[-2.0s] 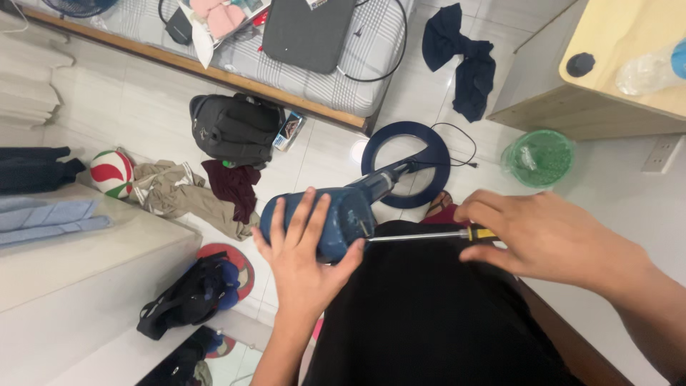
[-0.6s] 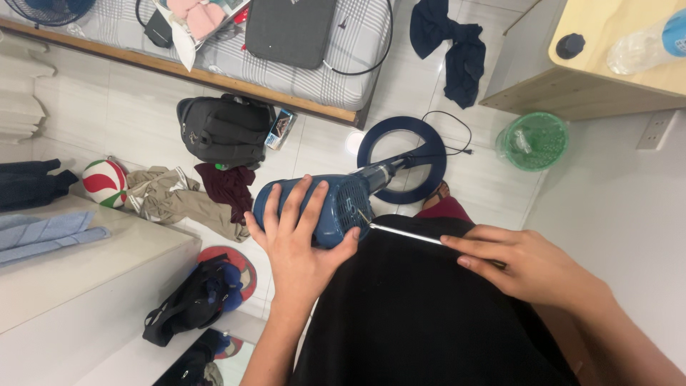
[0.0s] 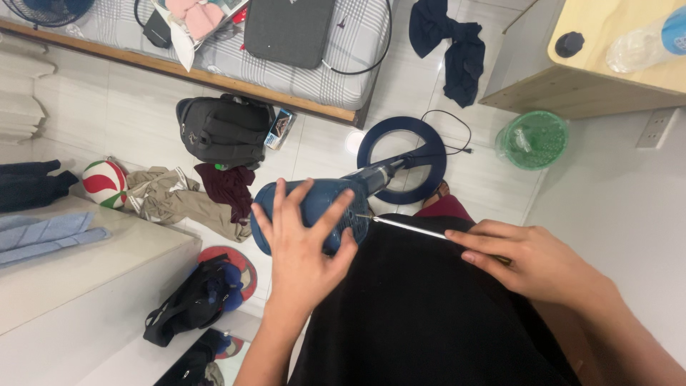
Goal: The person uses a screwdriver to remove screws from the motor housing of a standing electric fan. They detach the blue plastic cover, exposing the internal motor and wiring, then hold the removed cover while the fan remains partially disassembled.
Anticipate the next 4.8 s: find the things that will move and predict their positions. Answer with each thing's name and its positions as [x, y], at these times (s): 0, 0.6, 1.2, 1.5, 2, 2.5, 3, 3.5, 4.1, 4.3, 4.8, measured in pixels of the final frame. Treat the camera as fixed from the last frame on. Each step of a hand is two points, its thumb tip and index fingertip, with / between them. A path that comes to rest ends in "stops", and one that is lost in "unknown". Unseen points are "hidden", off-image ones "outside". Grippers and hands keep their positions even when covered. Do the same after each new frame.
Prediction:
blue standing fan: [322, 212] [323, 217] [323, 217] [322, 216] [320, 214] [314, 218] [298, 227] stops
yellow and black screwdriver: [450, 238] [447, 236] [446, 233] [444, 233] [442, 229] [430, 231] [428, 245] [430, 260] [430, 256] [434, 246] [431, 245]
left hand: [351, 236]/[351, 196] [363, 233]/[360, 221] [356, 234]/[355, 219] [357, 231]/[353, 222] [353, 229]/[350, 219] [346, 233]/[345, 224] [330, 237]/[328, 229] [327, 240]/[327, 225] [327, 236]/[325, 208] stops
right hand: [463, 262]/[442, 234] [463, 260]/[440, 233] [464, 256]/[439, 230] [462, 257]/[436, 231] [461, 252]/[433, 225] [467, 255]/[424, 230] [451, 257]/[444, 240] [452, 283]/[425, 249] [448, 288]/[437, 241] [461, 266]/[446, 235] [451, 254]/[457, 232]

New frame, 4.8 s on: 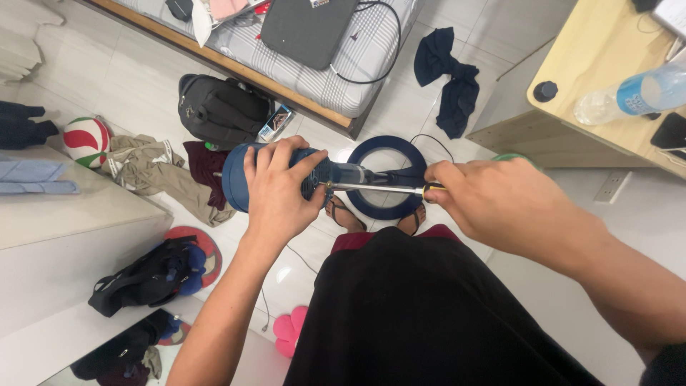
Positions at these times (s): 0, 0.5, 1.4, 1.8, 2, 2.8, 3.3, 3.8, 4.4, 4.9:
left hand: [321, 191]/[325, 157] [321, 191]/[323, 154] [324, 191]/[326, 147] [325, 192]/[325, 147] [324, 192]/[325, 147] [325, 193]/[324, 147] [325, 192]/[322, 145] [324, 211]/[302, 141] [304, 185]/[275, 153] [299, 183]/[277, 151]
right hand: [436, 197]/[443, 180] [429, 208]/[427, 179] [429, 205]/[432, 195] [440, 219]/[433, 196] [438, 204]/[438, 204] [436, 202]/[438, 201] [436, 213]/[443, 192] [429, 195]/[437, 195] [431, 205]/[428, 179] [427, 208]/[422, 195]

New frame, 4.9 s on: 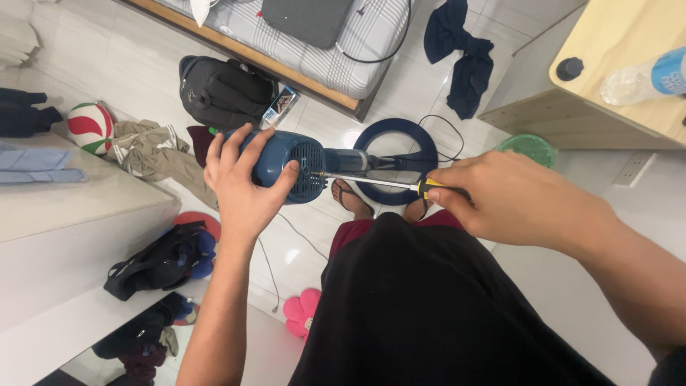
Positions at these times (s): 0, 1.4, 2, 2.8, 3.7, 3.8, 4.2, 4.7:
left hand: [295, 169]/[272, 134] [301, 171]/[274, 137] [306, 181]/[321, 158] [320, 186]/[321, 176] stops
right hand: [431, 200]/[426, 185] [442, 191]/[447, 175] [433, 196]/[442, 184] [445, 221]/[442, 186] [429, 229]/[441, 191] [429, 216]/[435, 189] [439, 237]/[442, 187] [424, 233]/[436, 187]

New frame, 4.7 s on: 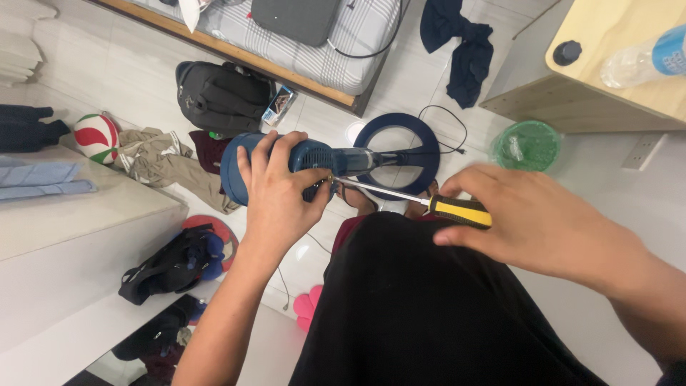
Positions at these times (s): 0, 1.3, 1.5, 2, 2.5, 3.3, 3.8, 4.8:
yellow and black screwdriver: [428, 203] [428, 189] [428, 181] [427, 183] [428, 188] [429, 192] [429, 195] [435, 179]
right hand: [434, 237]/[446, 188] [455, 215]/[446, 180] [454, 196]/[452, 173] [447, 199]/[448, 166] [440, 219]/[442, 180] [469, 219]/[452, 173] [472, 250]/[454, 190] [484, 215]/[498, 160]

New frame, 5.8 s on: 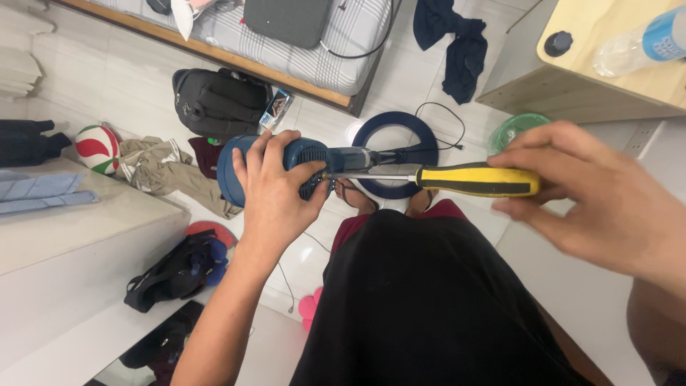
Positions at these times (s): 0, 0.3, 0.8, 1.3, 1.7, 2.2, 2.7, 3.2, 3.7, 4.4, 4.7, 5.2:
right hand: [496, 207]/[492, 164] [500, 167]/[502, 153] [487, 207]/[503, 161] [471, 195]/[495, 137] [475, 203]/[496, 139] [459, 216]/[464, 180] [492, 190]/[476, 148] [497, 209]/[487, 162] [492, 185]/[506, 159] [489, 198]/[490, 151] [491, 177]/[514, 185] [481, 178]/[506, 179]

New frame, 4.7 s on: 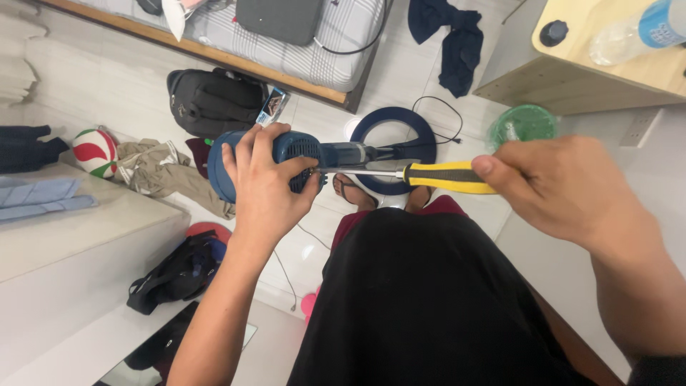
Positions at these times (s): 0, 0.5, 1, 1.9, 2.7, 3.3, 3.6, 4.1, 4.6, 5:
blue standing fan: [284, 163] [284, 163] [283, 163] [288, 162] [288, 163] [289, 160] [295, 140] [291, 151] [296, 155] [296, 153]
yellow and black screwdriver: [411, 174] [413, 172] [412, 173] [418, 179] [417, 172] [423, 184] [441, 161] [433, 161] [441, 168] [440, 165]
left hand: [316, 180]/[313, 167] [317, 181]/[316, 169] [318, 179]/[315, 168] [323, 181]/[318, 168] [334, 196]/[320, 171] [331, 208]/[309, 136] [304, 170]/[269, 120] [319, 182]/[271, 125] [321, 184]/[278, 128] [321, 184]/[276, 128]
right hand: [489, 172]/[511, 179] [478, 173]/[504, 174] [473, 198]/[490, 158] [455, 202]/[460, 149] [456, 202]/[454, 160] [453, 197]/[458, 180] [469, 194]/[473, 154] [464, 183]/[460, 152] [466, 155]/[472, 182] [480, 189]/[474, 160]

